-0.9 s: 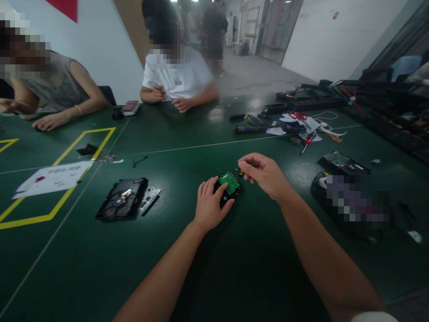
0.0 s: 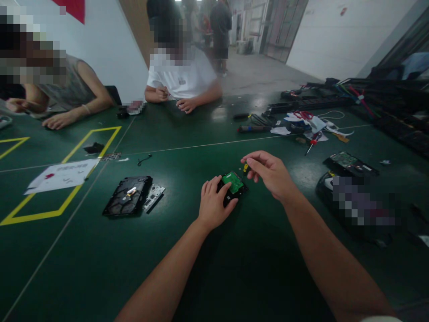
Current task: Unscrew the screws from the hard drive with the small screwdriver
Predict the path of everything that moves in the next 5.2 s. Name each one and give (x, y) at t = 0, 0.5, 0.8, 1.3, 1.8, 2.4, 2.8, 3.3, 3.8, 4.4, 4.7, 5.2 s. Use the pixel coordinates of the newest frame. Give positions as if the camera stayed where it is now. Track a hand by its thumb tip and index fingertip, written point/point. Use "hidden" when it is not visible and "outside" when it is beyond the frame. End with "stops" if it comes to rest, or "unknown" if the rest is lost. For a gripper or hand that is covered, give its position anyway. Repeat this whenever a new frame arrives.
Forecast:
small black and yellow screwdriver: (245, 167) (245, 167) (247, 170) (246, 171) (251, 173) (254, 188) (260, 193) (260, 191) (260, 188) stops
hard drive with green circuit board: (232, 187) (232, 186) (232, 186) (232, 187) (233, 190) (236, 204) (238, 209) stops
right hand: (246, 159)/(244, 160) (244, 161)/(245, 160) (246, 159)/(243, 161) (244, 158)/(244, 159) (252, 165)/(251, 162) (245, 192)/(250, 176) (255, 196)/(257, 182) (255, 195)/(258, 180) (255, 196)/(262, 176) stops

